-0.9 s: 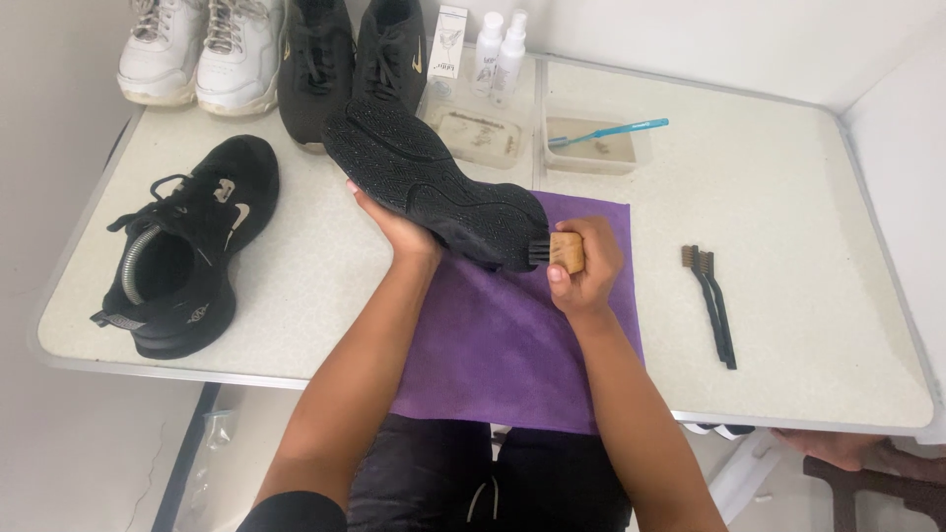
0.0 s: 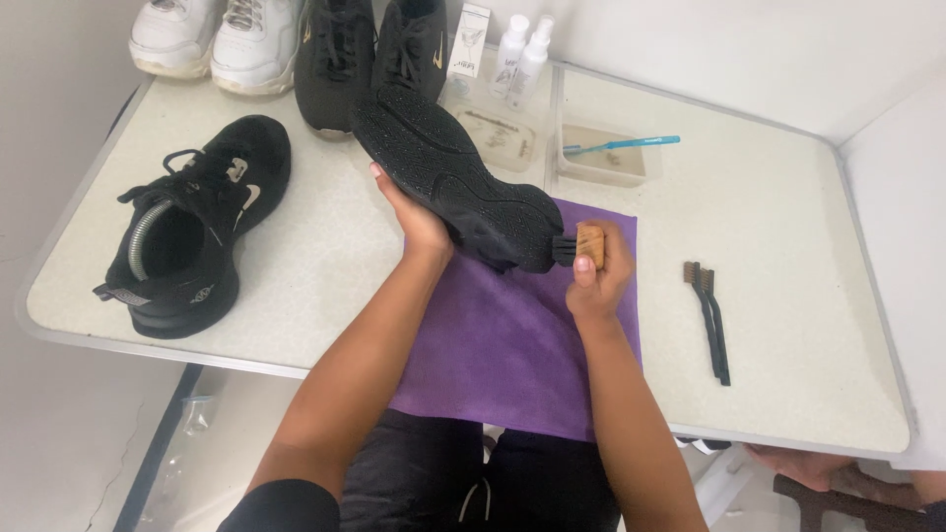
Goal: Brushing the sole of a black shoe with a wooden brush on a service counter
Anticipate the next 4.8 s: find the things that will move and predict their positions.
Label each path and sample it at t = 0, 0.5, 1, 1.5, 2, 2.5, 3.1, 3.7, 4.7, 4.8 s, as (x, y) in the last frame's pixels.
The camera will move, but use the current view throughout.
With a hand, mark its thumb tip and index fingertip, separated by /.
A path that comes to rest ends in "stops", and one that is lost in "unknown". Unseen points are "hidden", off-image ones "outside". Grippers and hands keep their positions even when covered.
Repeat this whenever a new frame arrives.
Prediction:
right hand: (581, 256)/(581, 229) (582, 247)/(579, 226) (583, 247)/(579, 225) (583, 243)/(579, 224) (586, 237)/(584, 222) (587, 234)/(582, 219) (588, 233)/(582, 217) (588, 234)/(582, 219) (596, 226)/(582, 217) (593, 223)/(581, 216)

